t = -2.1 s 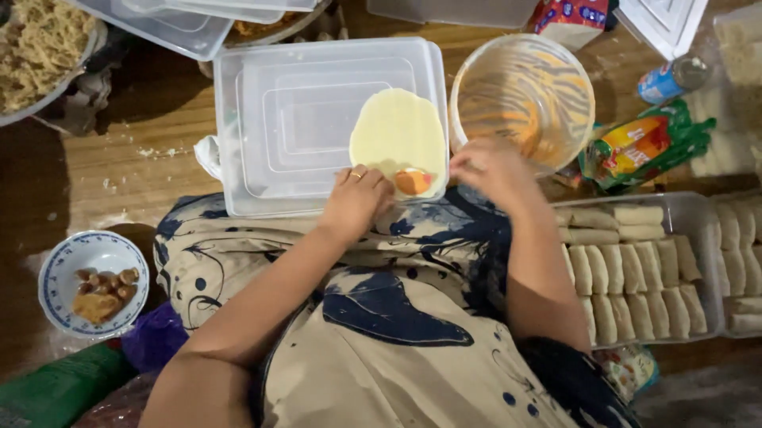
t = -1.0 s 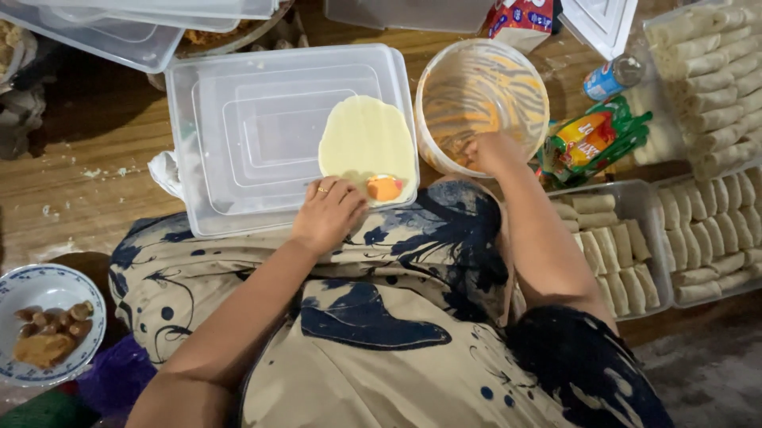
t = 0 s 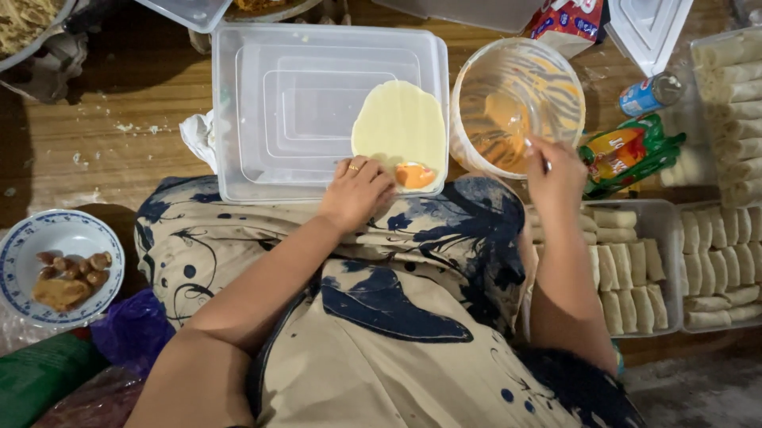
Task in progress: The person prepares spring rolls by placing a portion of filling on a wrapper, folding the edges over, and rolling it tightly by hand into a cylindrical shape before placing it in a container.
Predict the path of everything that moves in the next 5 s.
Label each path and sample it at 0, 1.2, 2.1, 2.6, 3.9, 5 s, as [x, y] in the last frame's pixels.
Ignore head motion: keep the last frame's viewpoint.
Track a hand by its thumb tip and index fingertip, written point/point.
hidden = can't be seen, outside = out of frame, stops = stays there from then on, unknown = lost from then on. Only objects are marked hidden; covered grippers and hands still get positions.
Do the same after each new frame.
spring roll wrapper with filling: [399, 137] [398, 127] [400, 124] [404, 118] [397, 105] [400, 84]
metal spoon: [519, 128] hidden hidden [501, 148] stops
left hand: [394, 193]/[389, 184] [386, 163]/[379, 162] [370, 164]/[372, 161] [402, 166]/[403, 152] [385, 127]/[386, 112] [377, 103]/[373, 88]
right hand: [535, 152]/[529, 139] [441, 154]/[444, 152] [458, 158]/[455, 143] [431, 147]/[433, 143] [414, 121]/[415, 114] [415, 96]/[408, 78]

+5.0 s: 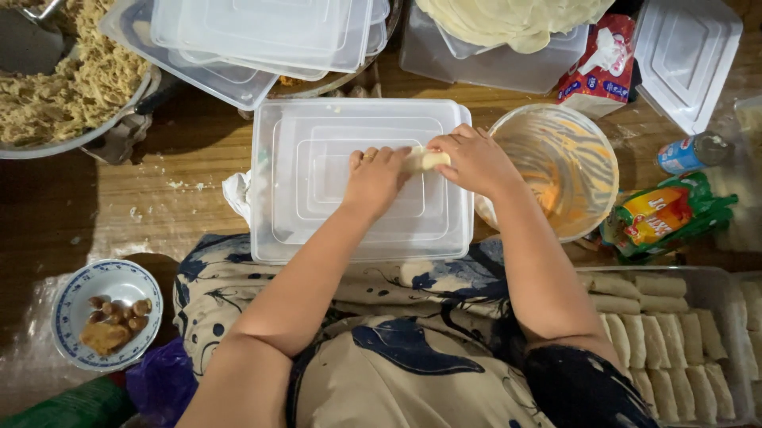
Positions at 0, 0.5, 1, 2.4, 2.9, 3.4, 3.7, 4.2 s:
spring roll wrapper with filling: [425, 160] [430, 144] [431, 184] outside [732, 341] [690, 318] [690, 318] hidden
clear rectangular plastic lid: [361, 180] [361, 180] [361, 180] [361, 180] [361, 180] [359, 184] [367, 190] [457, 151]
left hand: [403, 176]/[400, 162] [416, 162]/[420, 135] [414, 161]/[443, 148] unknown
right hand: [440, 171]/[433, 154] [439, 158]/[431, 134] [442, 242]/[432, 151] [760, 369]/outside [703, 350]/[711, 342] [568, 183]/[585, 162] [453, 222]/[474, 199] [568, 195]/[565, 178]

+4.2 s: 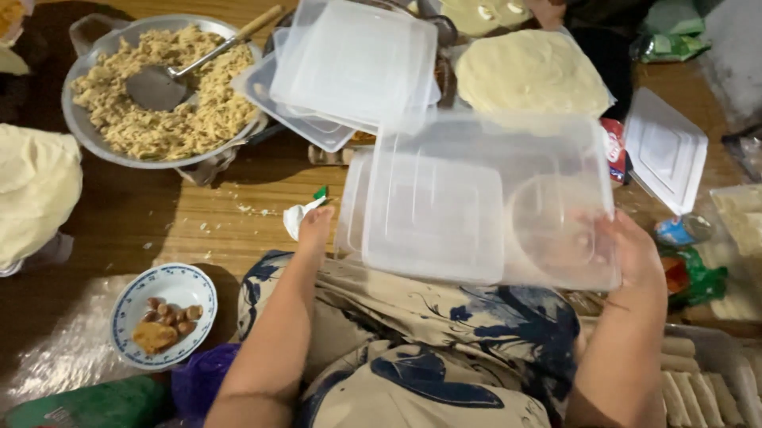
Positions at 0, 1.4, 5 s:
clear rectangular plastic lid: [491, 197] [372, 62] [357, 50]
left hand: [332, 207]/[326, 209] [344, 178]/[323, 188] [417, 339]/[423, 337]
right hand: [590, 216]/[587, 206] [333, 152]/[329, 114] unknown

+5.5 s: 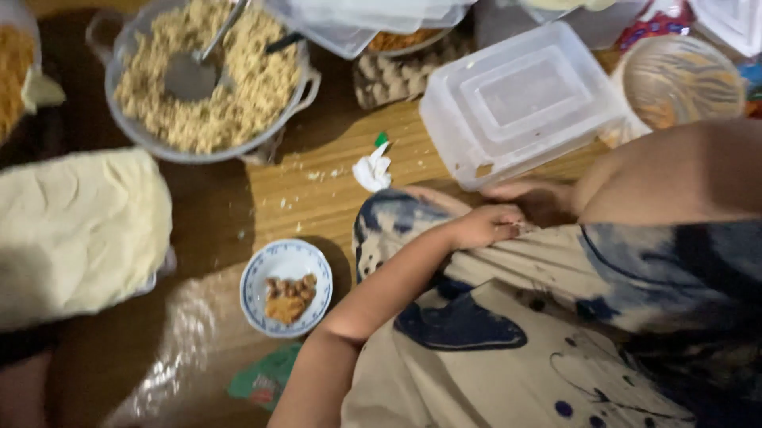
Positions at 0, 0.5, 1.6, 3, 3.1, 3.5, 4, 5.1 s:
plastic tray of wrappers topped with egg and sausage: hidden hidden outside outside outside [567, 92] [544, 92] [503, 111]
left hand: [520, 228]/[526, 225] [555, 247]/[554, 250] [435, 169]/[429, 170] [573, 73]/[566, 57] [553, 71]/[543, 51] [495, 98]/[510, 93] [449, 78]/[462, 91] [429, 90]/[422, 98]

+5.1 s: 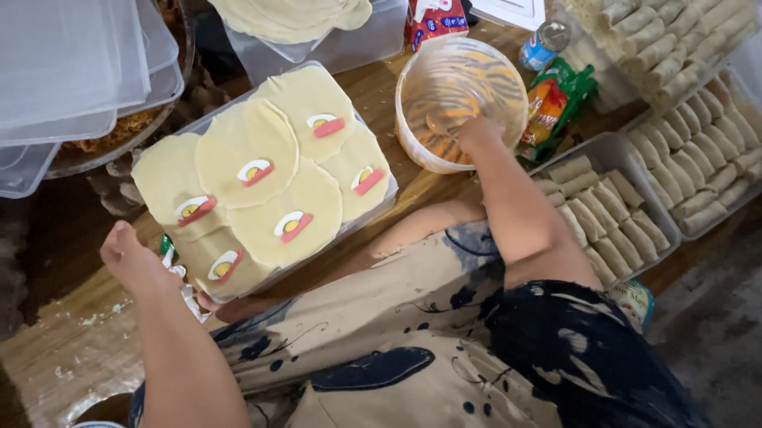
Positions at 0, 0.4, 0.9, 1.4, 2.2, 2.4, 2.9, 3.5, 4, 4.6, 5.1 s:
metal spoon: [448, 128] [444, 112] [520, 76] [247, 82] [132, 241] [94, 278] [215, 181] [250, 160] [146, 136] [53, 221] [48, 243]
round plastic tub of orange sauce: [462, 102] [462, 102] [494, 82] [314, 117] [138, 146] [122, 149] outside outside [3, 193] [89, 141] outside
left hand: [122, 225]/[123, 233] [369, 153]/[354, 130] [439, 129]/[427, 128] [252, 260]/[231, 246] [168, 289]/[135, 289] [150, 287]/[120, 290] [35, 293]/outside [51, 280]/[15, 302] [84, 272]/[49, 292] [124, 264]/[81, 260] [62, 279]/[26, 293]
right hand: [462, 139]/[469, 134] [468, 115]/[464, 121] [549, 93]/[539, 82] [299, 117]/[272, 97] [194, 256]/[193, 245] [163, 281]/[155, 267] [264, 194]/[243, 185] [288, 171]/[278, 165] [209, 163]/[198, 144] [112, 219]/[123, 220] [125, 252]/[118, 236]

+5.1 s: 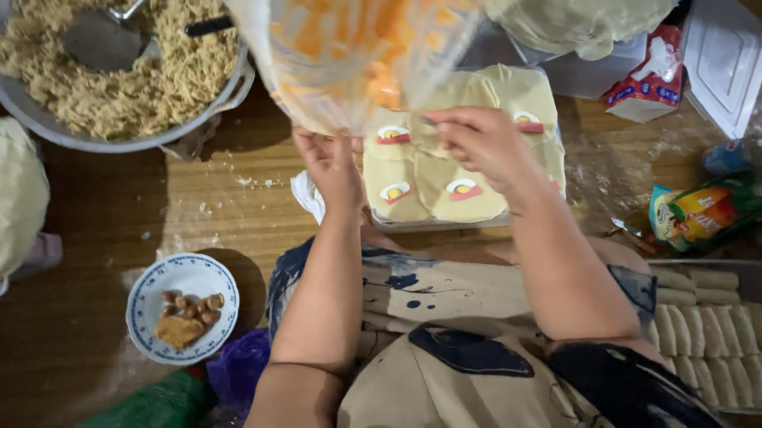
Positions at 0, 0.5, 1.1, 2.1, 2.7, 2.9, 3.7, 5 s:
metal spoon: [393, 95] [413, 119] [428, 18] [379, 106] [508, 168] [514, 106] [405, 85] [426, 48]
round plastic tub of orange sauce: [355, 45] [275, 53] [348, 28] [373, 42] [353, 62] [374, 54] [423, 52] [427, 42]
left hand: [343, 131]/[318, 126] [304, 124]/[276, 128] [345, 128]/[324, 131] [357, 131]/[328, 120] [351, 128]/[327, 127] [362, 128]/[340, 129] [376, 141]/[356, 136] [385, 135]/[368, 135]
right hand: [444, 130]/[431, 117] [442, 141]/[432, 132] [480, 59]/[461, 31] [435, 130]/[418, 117] [540, 197]/[529, 183] [554, 148]/[545, 138] [434, 115]/[424, 109] [476, 82]/[456, 73]

